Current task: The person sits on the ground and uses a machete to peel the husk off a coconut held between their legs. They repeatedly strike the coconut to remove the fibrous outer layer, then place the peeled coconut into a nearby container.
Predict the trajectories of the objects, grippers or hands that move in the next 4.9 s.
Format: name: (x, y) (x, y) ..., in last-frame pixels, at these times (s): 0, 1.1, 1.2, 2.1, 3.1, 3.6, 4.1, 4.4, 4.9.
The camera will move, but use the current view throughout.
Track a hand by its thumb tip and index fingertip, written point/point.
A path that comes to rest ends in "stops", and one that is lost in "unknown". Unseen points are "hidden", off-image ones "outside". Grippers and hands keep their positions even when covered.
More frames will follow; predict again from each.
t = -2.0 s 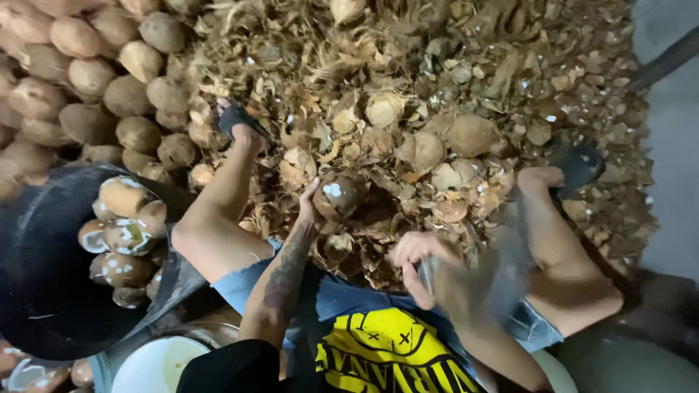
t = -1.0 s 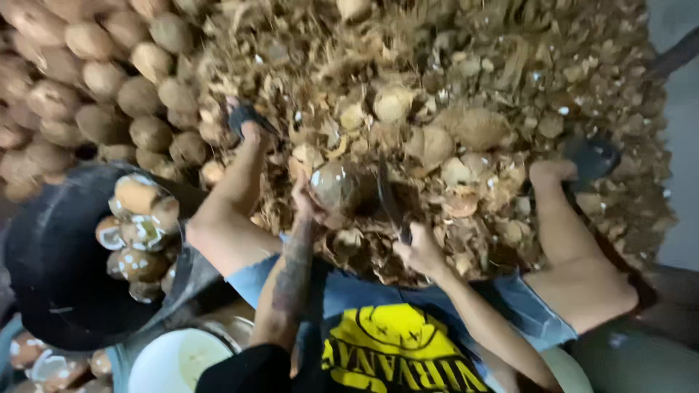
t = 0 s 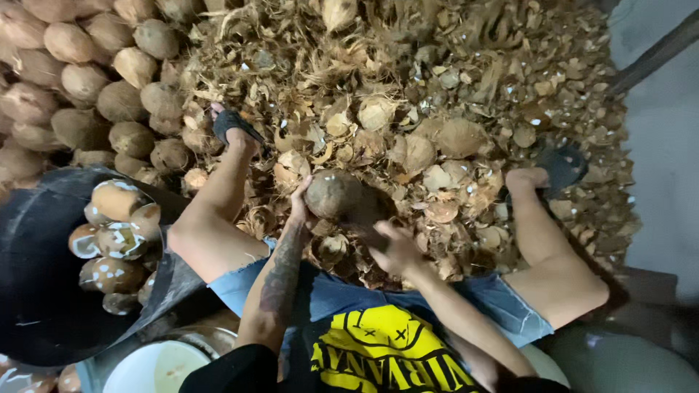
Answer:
brown coconut with white chipped spots: (333, 195) (324, 193) (323, 194) (323, 192) (320, 194) (322, 192) (324, 186) (320, 182) (326, 198)
curved machete: (366, 230) (472, 299) (363, 215) (390, 213) (382, 232) (365, 233) (459, 284) (385, 193) (381, 215)
left hand: (310, 173)/(328, 178) (301, 172)/(318, 172) (301, 174)/(318, 173) (297, 170)/(308, 168) (297, 172)/(312, 172) (300, 166)/(312, 166) (306, 166)/(320, 168) (307, 173)/(317, 167) (311, 177)/(322, 173)
right hand: (359, 252)/(363, 238) (402, 248)/(408, 250) (405, 244)/(409, 246) (382, 251)/(386, 260) (371, 254)/(373, 254) (366, 256)/(371, 258) (377, 245)/(382, 242) (384, 236)/(385, 248) (382, 257)/(385, 262)

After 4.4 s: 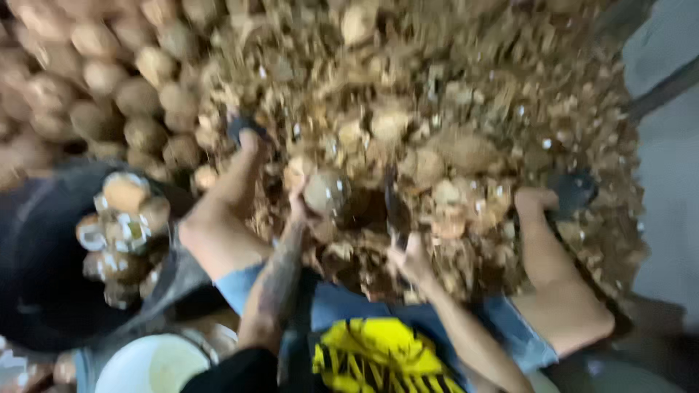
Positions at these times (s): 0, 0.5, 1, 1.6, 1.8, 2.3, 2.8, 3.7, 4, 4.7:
brown coconut with white chipped spots: (328, 193) (333, 209) (337, 209) (318, 192) (328, 197) (326, 195) (324, 196) (333, 207) (338, 209) (338, 202)
curved machete: (392, 207) (387, 230) (366, 236) (383, 235) (474, 328) (400, 287) (380, 208) (482, 193) (557, 258) (436, 305)
left hand: (316, 183)/(326, 178) (319, 188)/(330, 184) (318, 184)/(332, 185) (295, 176)/(316, 174) (308, 180)/(327, 179) (301, 170)/(327, 171) (300, 176)/(329, 179) (311, 184)/(334, 188) (322, 188)/(338, 186) (323, 181)/(337, 190)
right hand: (389, 251)/(389, 262) (386, 271)/(388, 277) (366, 275)/(372, 273) (369, 280)/(377, 293) (377, 277)/(380, 280) (368, 282)/(374, 287) (385, 265)/(387, 254) (412, 260)/(422, 252) (433, 276)/(456, 274) (388, 277)/(394, 276)

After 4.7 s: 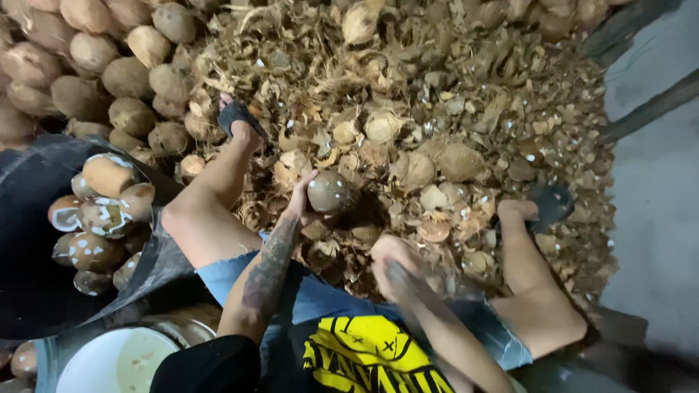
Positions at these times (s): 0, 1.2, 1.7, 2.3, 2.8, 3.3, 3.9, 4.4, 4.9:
brown coconut with white chipped spots: (331, 193) (316, 192) (325, 191) (324, 182) (321, 194) (320, 187) (318, 181) (304, 173) (236, 112)
curved machete: (421, 300) (360, 233) (407, 273) (381, 219) (434, 212) (375, 218) (362, 207) (366, 175) (365, 141)
left hand: (318, 171)/(330, 181) (300, 170)/(318, 169) (310, 177)/(320, 171) (306, 172)/(312, 160) (308, 176)/(324, 182) (302, 166)/(323, 170) (297, 165)/(320, 167) (281, 156)/(307, 158) (201, 107)/(231, 100)
right hand: (376, 270)/(382, 270) (361, 267)/(363, 270) (363, 261)/(373, 262) (357, 259)/(361, 263) (381, 248)/(387, 252) (371, 258)/(374, 269) (359, 252)/(362, 251) (363, 212)/(373, 202) (361, 171)/(372, 169)

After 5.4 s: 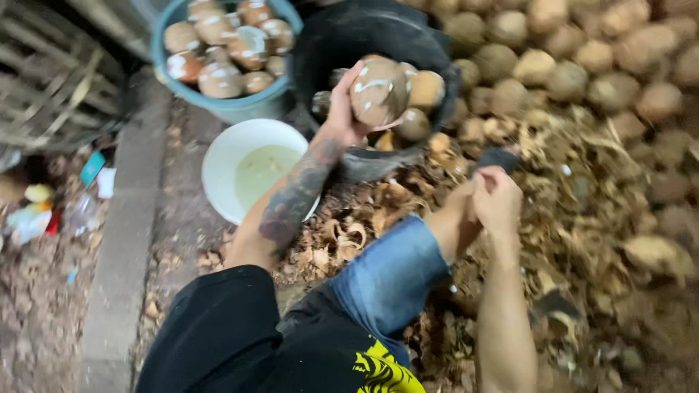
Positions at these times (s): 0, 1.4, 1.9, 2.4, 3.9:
brown coconut with white chipped spots: (379, 92) (232, 109) (228, 95) (224, 88) (352, 103)
left hand: (365, 70)/(394, 79) (256, 129)/(237, 95) (256, 119)/(233, 80) (252, 113)/(227, 64) (379, 99)/(362, 84)
right hand: (478, 184)/(477, 180) (267, 175)/(252, 156) (262, 171)/(247, 145) (258, 165)/(249, 141) (380, 119)/(374, 84)

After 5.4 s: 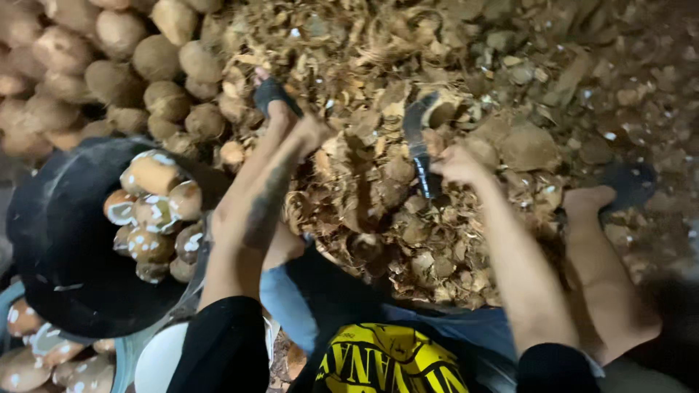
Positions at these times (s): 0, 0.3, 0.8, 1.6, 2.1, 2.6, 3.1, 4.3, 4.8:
curved machete: (416, 140) (411, 131) (595, 104) outside (534, 154) (465, 150) (465, 150) (464, 162) (464, 162)
fibrous tan coconut: (529, 147) (529, 147) (529, 147) (545, 148) (401, 190) (370, 196) (382, 168) (426, 216) (427, 231)
left hand: (318, 153)/(331, 149) (375, 177)/(362, 172) (400, 133)/(389, 119) (536, 159)/(526, 135) (390, 164)/(391, 167) (345, 176)/(358, 171) (346, 144)/(381, 144) (427, 200)/(429, 197) (451, 224)/(455, 221)
right hand: (430, 169)/(439, 158) (404, 174)/(421, 154) (565, 158)/(582, 149) (675, 190)/(698, 182) (491, 191)/(504, 195) (452, 180)/(469, 175) (459, 173)/(455, 177) (525, 196)/(477, 218) (517, 176)/(482, 208)

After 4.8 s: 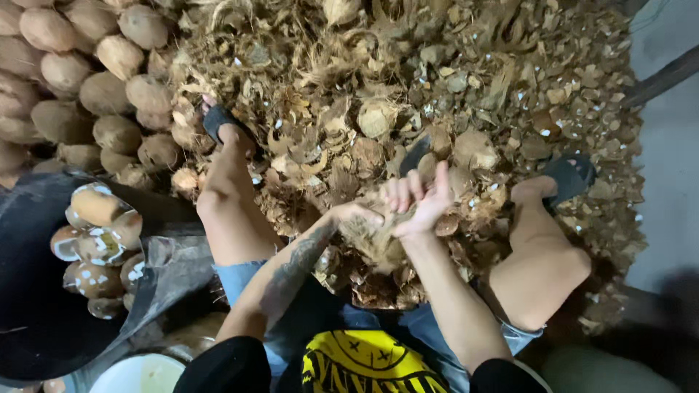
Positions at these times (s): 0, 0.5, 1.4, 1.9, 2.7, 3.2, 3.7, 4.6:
curved machete: (413, 158) (413, 158) (413, 158) (413, 158) (413, 158) (413, 158) (410, 169) (424, 177)
fibrous tan coconut: (371, 231) (360, 198) (373, 219) (359, 202) (337, 192) (338, 195) (333, 193) (324, 205)
tuft of husk fibre: (388, 200) (521, 187) hidden hidden hidden hidden hidden hidden
tuft of husk fibre: hidden hidden (419, 191) (462, 194) hidden hidden hidden hidden
left hand: (396, 223)/(401, 221) (352, 170)/(367, 173) (375, 212)/(396, 196) (358, 181)/(364, 176) (353, 209)/(340, 179) (350, 211)/(340, 181) (350, 212)/(335, 171) (306, 189)/(306, 169)
right hand: (449, 172)/(421, 205) (597, 182)/(529, 187) (484, 169)/(452, 195) (471, 176)/(462, 167) (453, 71)/(449, 86) (426, 52)/(419, 52) (401, 204)/(420, 189) (411, 210)/(417, 211)

